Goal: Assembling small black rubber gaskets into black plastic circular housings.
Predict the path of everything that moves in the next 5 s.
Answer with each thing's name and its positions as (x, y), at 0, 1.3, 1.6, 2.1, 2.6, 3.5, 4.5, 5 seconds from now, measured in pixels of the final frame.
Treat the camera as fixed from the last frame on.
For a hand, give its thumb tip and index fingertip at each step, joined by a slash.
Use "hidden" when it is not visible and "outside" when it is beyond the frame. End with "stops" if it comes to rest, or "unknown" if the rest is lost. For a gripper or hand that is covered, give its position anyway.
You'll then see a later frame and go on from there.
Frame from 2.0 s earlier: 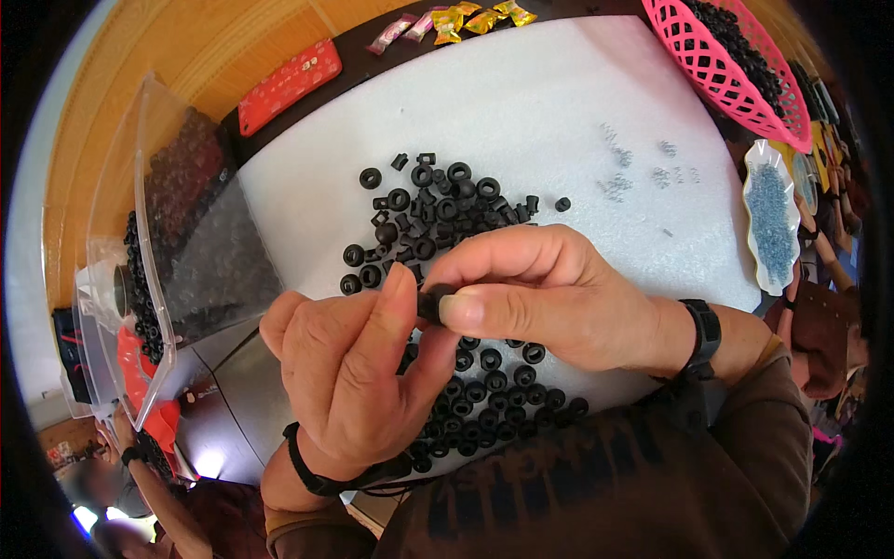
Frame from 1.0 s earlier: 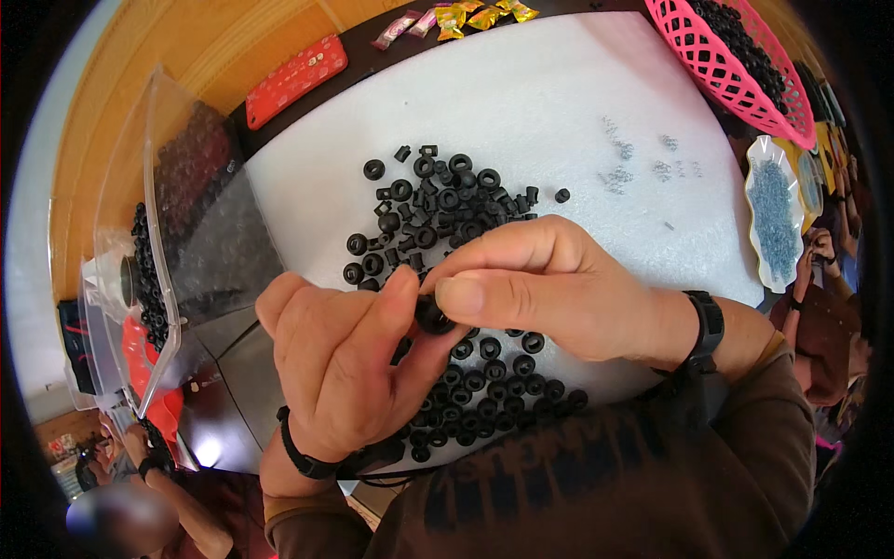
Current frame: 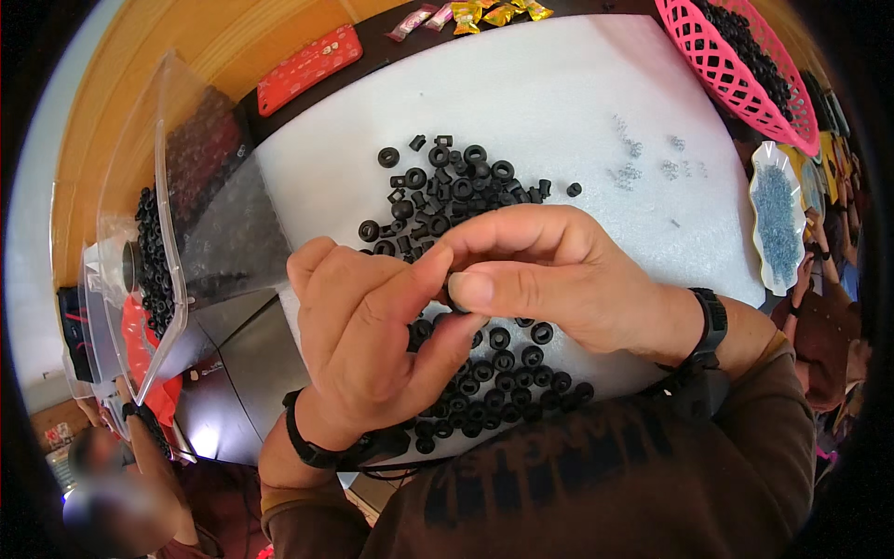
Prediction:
black round plastic housing: (458, 292) (441, 309) (446, 313) (446, 313) (451, 308) (450, 301) (454, 297) (449, 310)
left hand: (456, 308)/(445, 247) (453, 310)/(396, 293) (459, 307)/(405, 293) (458, 316)/(408, 301) (453, 314)/(398, 302) (449, 292)/(411, 285) (450, 312)/(416, 294) (431, 318)/(407, 312)
right hand: (472, 275)/(422, 279) (463, 308)/(425, 297) (466, 316)/(427, 312) (464, 315)/(433, 314) (470, 327)/(444, 304) (466, 298)/(431, 301) (466, 287)/(435, 305) (459, 302)/(463, 320)

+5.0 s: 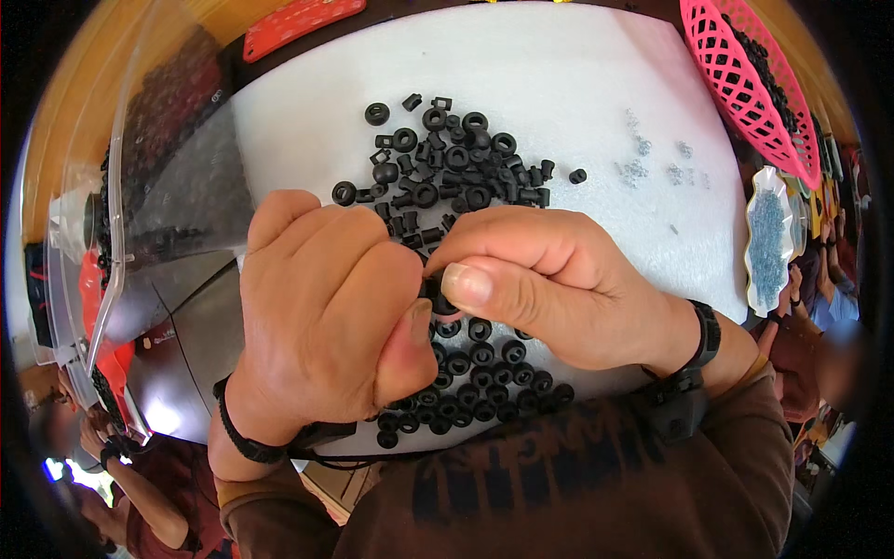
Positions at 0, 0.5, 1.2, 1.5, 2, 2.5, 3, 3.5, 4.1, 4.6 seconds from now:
black round plastic housing: (439, 292) (443, 288) (448, 271) (440, 289) (439, 281) (444, 289) (424, 281) (423, 302) (427, 322) (422, 305)
left hand: (415, 300)/(387, 290) (458, 312)/(389, 266) (453, 280)/(398, 238) (454, 293)/(396, 247) (437, 271)/(400, 232) (437, 287)/(427, 218) (427, 288)/(403, 294) (388, 289)/(396, 315) (431, 318)/(395, 311) (463, 297)/(397, 283)
right hand: (456, 283)/(452, 305) (473, 264)/(439, 299) (472, 269)/(425, 288) (481, 272)/(418, 285) (481, 262)/(423, 276) (485, 257)/(422, 289) (457, 287)/(429, 298) (455, 308)/(438, 313) (455, 319)/(455, 327) (452, 310)/(458, 317)

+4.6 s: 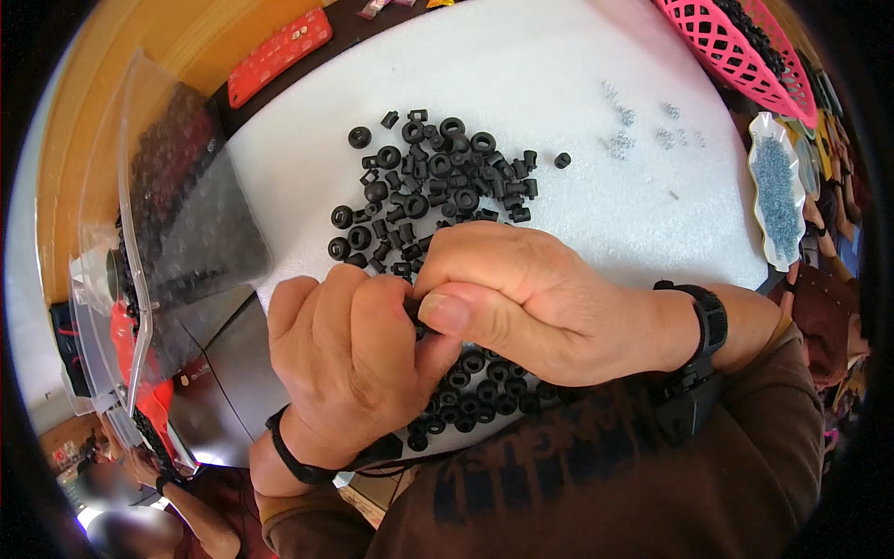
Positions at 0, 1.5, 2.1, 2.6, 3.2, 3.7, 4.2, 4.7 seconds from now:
black round plastic housing: (416, 312) (411, 298) (394, 306) (388, 303) (381, 313) (378, 311) (384, 328) (418, 308)
left hand: (458, 298)/(394, 295) (441, 308)/(401, 292) (428, 315)/(393, 293) (417, 304)/(384, 285) (398, 314)/(366, 288) (396, 323)/(358, 319) (410, 328)/(359, 340) (417, 310)/(379, 313)
right hand: (434, 314)/(453, 318) (437, 302)/(435, 342) (420, 320)/(421, 345) (410, 320)/(422, 324) (410, 329)/(427, 330) (409, 324)/(408, 333) (406, 342)/(414, 350) (436, 315)/(443, 326)

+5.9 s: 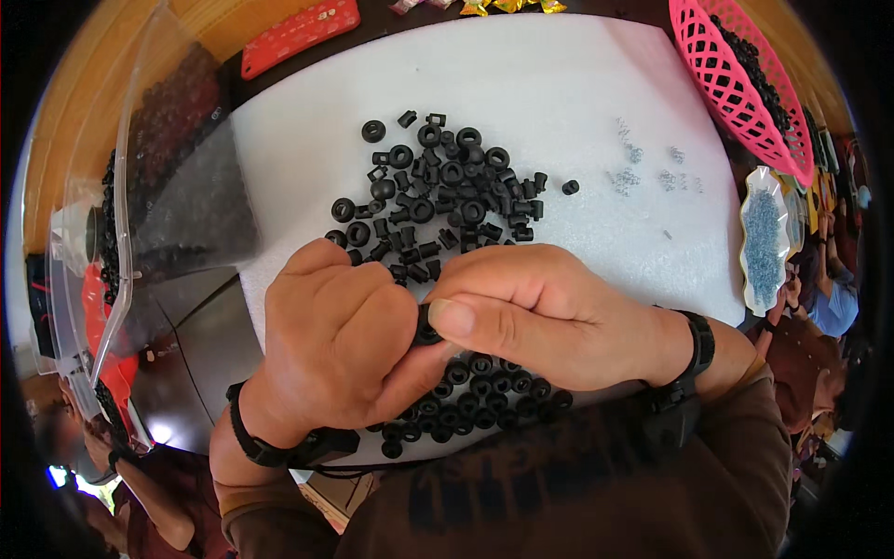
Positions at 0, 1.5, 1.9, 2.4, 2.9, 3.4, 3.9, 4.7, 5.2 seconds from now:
black round plastic housing: (342, 210) (344, 210) (340, 218) (465, 361) (568, 280) (581, 249) (560, 480) (544, 463) (541, 450)
left hand: (431, 342)/(384, 333) (324, 208)/(320, 200) (328, 228)/(322, 211) (423, 349)/(428, 299) (209, 217)/(245, 207) (421, 248)/(424, 233) (631, 160)/(624, 146) (575, 151)/(580, 143) (568, 175)/(584, 167)
right hand: (447, 315)/(463, 343) (739, 91)/(669, 80) (566, 205)/(510, 222) (487, 378)/(443, 316) (576, 285)/(557, 279) (613, 229)/(549, 233) (582, 494)/(545, 482) (567, 469)/(535, 471) (570, 456)/(530, 457)

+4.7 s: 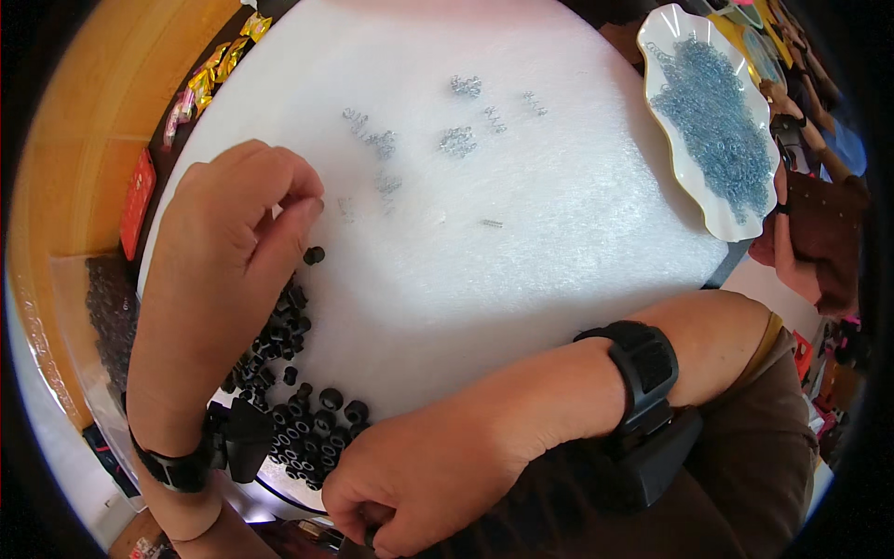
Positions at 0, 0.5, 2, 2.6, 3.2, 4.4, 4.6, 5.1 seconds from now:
black round plastic housing: (374, 537) (357, 530) (249, 494) (233, 453) (218, 425) stops
small black cylindrical insert: (190, 268) (190, 268) (190, 268) (190, 268) (167, 275) (223, 420) stops
small metal spring: (345, 210) (344, 224) hidden (232, 453) (214, 426) (216, 417) (216, 421) hidden
left hand: (297, 211)/(295, 200) (322, 230)/(327, 213) (266, 496)/(230, 498) (146, 338)/(138, 318) (172, 285)/(167, 271) (226, 431)/(202, 415) (222, 430)/(209, 420) (231, 420)/(215, 415)
right hand: (400, 544)/(390, 536) (381, 539)/(370, 529) (242, 492)/(235, 473) (233, 459)/(231, 445) (213, 420)/(213, 416) (220, 419)/(221, 407) (218, 423)/(220, 412) (220, 428)/(225, 418)

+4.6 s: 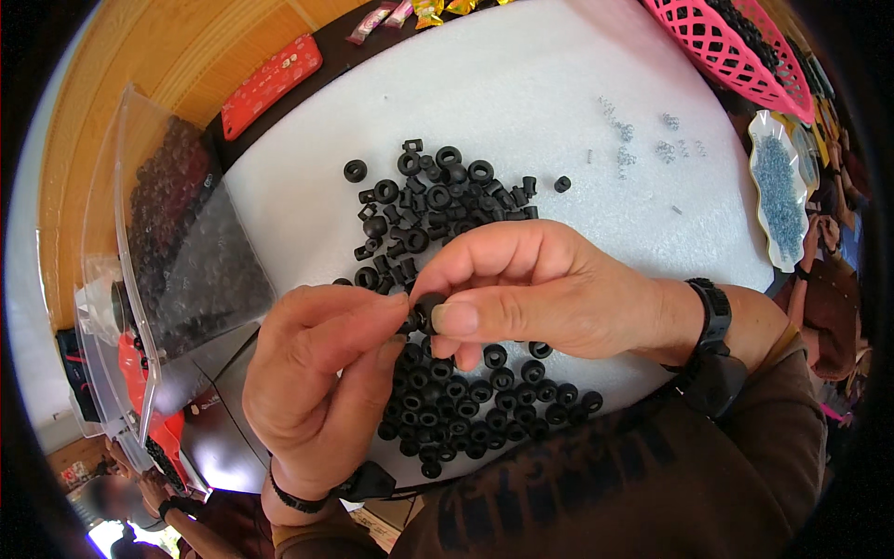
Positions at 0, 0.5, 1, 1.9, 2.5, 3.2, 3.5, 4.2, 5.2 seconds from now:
black round plastic housing: (430, 313) (432, 313) (434, 315) (441, 312) (441, 321) (435, 334) (436, 352) stops
small black cylindrical insert: (408, 323) (409, 322) (409, 321) (424, 316) (412, 324) (410, 333) (417, 350) hidden (422, 350)
left hand: (383, 342)/(391, 318) (394, 333)/(404, 313) (403, 330)/(381, 296) (399, 323)/(410, 302) (406, 343)/(401, 304) (407, 344)/(391, 304) (422, 357)/(394, 325) (442, 358)/(412, 324) (428, 358)/(400, 308)
right hand: (457, 308)/(413, 310) (456, 316)/(412, 320) (453, 337)/(428, 302) (454, 328)/(444, 306) (452, 340)/(438, 311) (455, 343)/(424, 332) (458, 357)/(424, 343) (454, 365)/(432, 367) (451, 365)/(467, 375)

